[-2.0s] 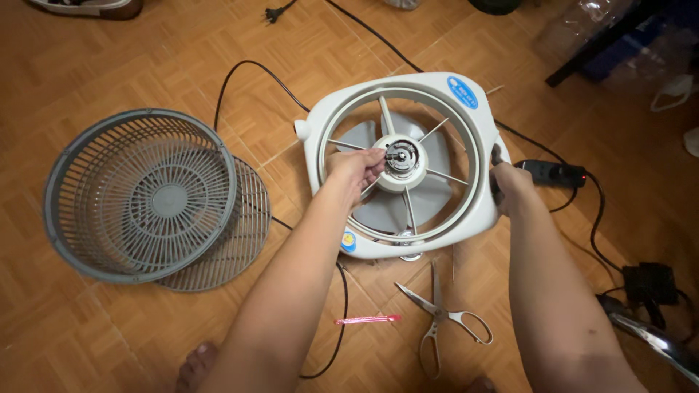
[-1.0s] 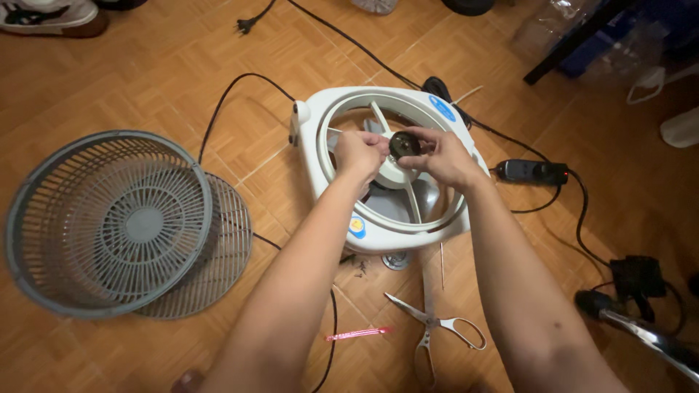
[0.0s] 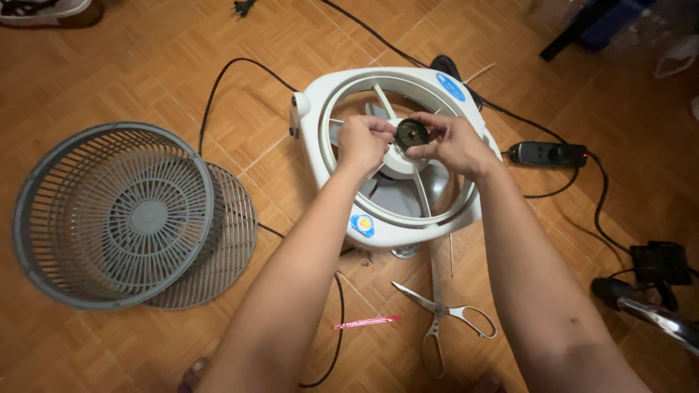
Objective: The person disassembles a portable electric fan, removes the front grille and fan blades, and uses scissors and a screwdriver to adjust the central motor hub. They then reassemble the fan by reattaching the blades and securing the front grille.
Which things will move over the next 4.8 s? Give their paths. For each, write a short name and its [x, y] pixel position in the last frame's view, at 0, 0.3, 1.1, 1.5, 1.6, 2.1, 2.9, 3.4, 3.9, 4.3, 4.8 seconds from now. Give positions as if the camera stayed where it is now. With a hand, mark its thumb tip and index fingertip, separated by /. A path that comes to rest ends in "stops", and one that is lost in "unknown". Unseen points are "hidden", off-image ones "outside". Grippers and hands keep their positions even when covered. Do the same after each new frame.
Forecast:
white box fan body: [394, 158] [394, 158] [395, 160] [397, 159] [397, 158] [399, 161] [385, 233] stops
deep gray basket-shaped fan guard: [117, 215] [117, 215] [117, 215] [117, 215] [117, 215] [117, 215] [117, 215] [38, 202] [10, 141] outside [28, 147]
flat round gray slatted grille: [186, 236] [186, 236] [186, 236] [186, 236] [186, 236] [186, 236] [186, 236] [161, 219] [147, 201] [217, 68] [392, 11]
small dark round hub motor: [411, 134] [412, 136] [412, 135] [414, 133] [413, 133] [416, 134] [395, 206] stops
left hand: [389, 134]/[393, 131] [386, 139]/[393, 130] [384, 141]/[392, 135] [387, 139]/[392, 132] [387, 138]/[393, 131] [383, 132]/[389, 122] [75, 116]/[78, 110] outside [21, 196]/[29, 188] [5, 193]/[14, 191] [71, 170]/[64, 189]
right hand: [409, 156]/[408, 121] [408, 156]/[408, 121] [408, 154]/[409, 121] [407, 154]/[408, 119] [407, 154]/[408, 119] [412, 153]/[412, 118] [201, 102]/[201, 98] [212, 207]/[220, 213] [209, 180]/[209, 176] [312, 90]/[312, 91] [509, 75]/[514, 69]

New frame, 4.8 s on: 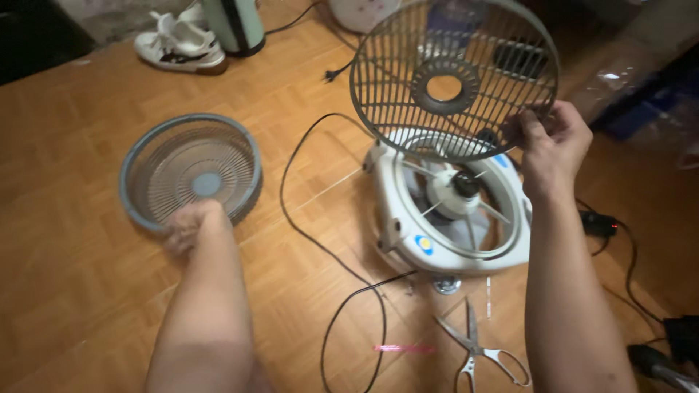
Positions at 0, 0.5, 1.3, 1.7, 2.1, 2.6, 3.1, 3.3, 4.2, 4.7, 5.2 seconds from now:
deep gray basket-shaped fan guard: [193, 175] [226, 197] stops
flat round gray slatted grille: [452, 80] [472, 151] [452, 155] [489, 147] [569, 156] [549, 171] [538, 167] [527, 159] [433, 192] [429, 200] [426, 207]
left hand: [196, 201]/[184, 217] [360, 112]/[382, 128] [385, 150]/[386, 129] [450, 155]/[455, 109] [492, 159]/[482, 137] [498, 173]/[495, 153] [514, 163]/[497, 149] [499, 159]/[484, 151] [393, 156]/[423, 165] [398, 162]/[409, 164] [424, 193]/[376, 167]
right hand: [525, 112]/[527, 108] [551, 178]/[549, 169] [518, 202]/[534, 181] [534, 179]/[512, 173] [499, 194]/[460, 209] [503, 192]/[451, 229] [494, 199]/[457, 235] [529, 182]/[490, 202] [493, 170]/[482, 181] [485, 167]/[482, 183] [477, 171]/[479, 182]

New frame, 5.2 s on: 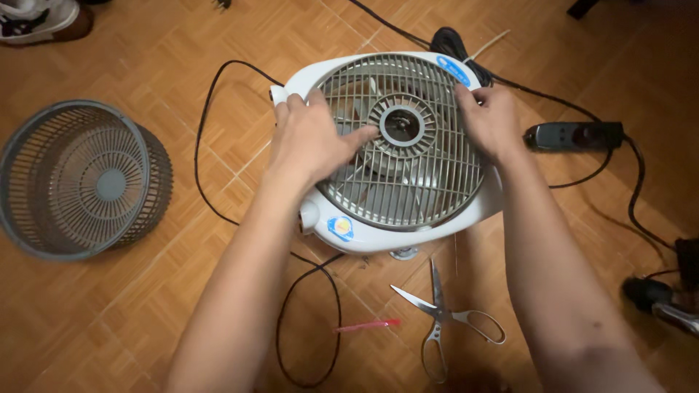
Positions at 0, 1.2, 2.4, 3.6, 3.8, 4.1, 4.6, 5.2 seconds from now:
white box fan body: [389, 153] [387, 147] [392, 145] [400, 136] [403, 134] [406, 127] [402, 141] [401, 140]
flat round gray slatted grille: [398, 140] [392, 147] [391, 143] [393, 134] [400, 136] [409, 123] [412, 129] [408, 131]
left hand: [370, 130]/[310, 99] [379, 141]/[319, 103] [372, 140]/[327, 99] [377, 143]/[367, 100] [379, 143]/[360, 99] [328, 136]/[313, 116] [331, 138]/[325, 138] [320, 125]/[342, 127]
right hand: [459, 88]/[467, 101] [449, 97]/[464, 105] [443, 99]/[456, 109] [394, 149]/[387, 98] [393, 149]/[389, 99] [412, 168]/[412, 86] [424, 165]/[410, 96] [439, 172]/[406, 102]

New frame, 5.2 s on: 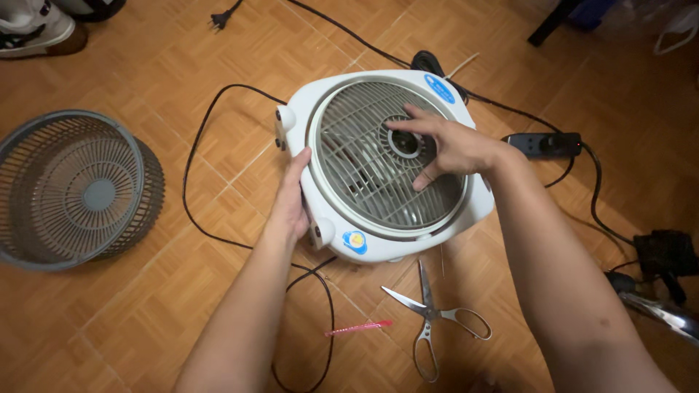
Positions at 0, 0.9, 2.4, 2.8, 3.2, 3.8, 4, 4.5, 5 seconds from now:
white box fan body: [384, 166] [386, 166] [385, 165] [383, 162] [379, 159] stops
flat round gray slatted grille: [390, 153] [393, 155] [393, 156] [389, 151] [386, 147] [383, 143] stops
left hand: [304, 150]/[325, 150] [311, 152]/[322, 148] [309, 153]/[316, 150] [306, 147]/[299, 143] [356, 148]/[322, 116] [361, 158]/[340, 121] [359, 153]/[343, 118] [359, 152]/[347, 118] [353, 155]/[340, 119]
right hand: [421, 192]/[386, 125] [403, 189]/[402, 123] [397, 183]/[407, 125] [426, 146]/[445, 123] [421, 138]/[434, 140] [420, 129]/[441, 134] [422, 129]/[443, 133] [420, 129]/[441, 135] [416, 127]/[444, 133]

